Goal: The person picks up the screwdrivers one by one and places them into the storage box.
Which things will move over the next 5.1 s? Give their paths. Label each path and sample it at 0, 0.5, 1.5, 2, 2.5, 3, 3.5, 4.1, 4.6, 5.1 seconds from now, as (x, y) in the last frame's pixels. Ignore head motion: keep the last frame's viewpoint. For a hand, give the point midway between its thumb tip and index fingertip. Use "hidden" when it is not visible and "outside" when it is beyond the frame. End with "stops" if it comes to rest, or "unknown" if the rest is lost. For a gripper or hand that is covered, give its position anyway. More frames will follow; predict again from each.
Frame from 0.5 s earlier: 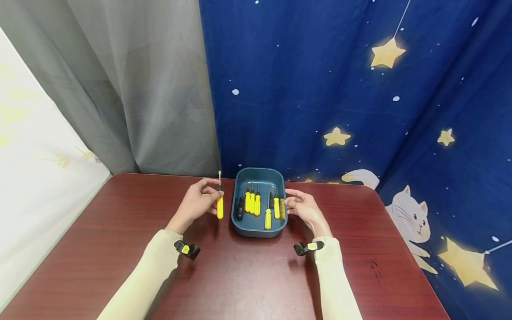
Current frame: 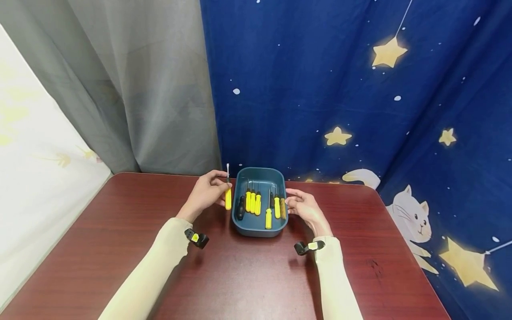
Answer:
yellow-handled flathead screwdriver: (229, 191) (237, 188) (254, 188) (261, 191) (264, 195) (265, 197) (266, 206) hidden hidden (265, 207)
left hand: (225, 180) (234, 178) (252, 178) (258, 182) (262, 187) (266, 187) (269, 190) stops

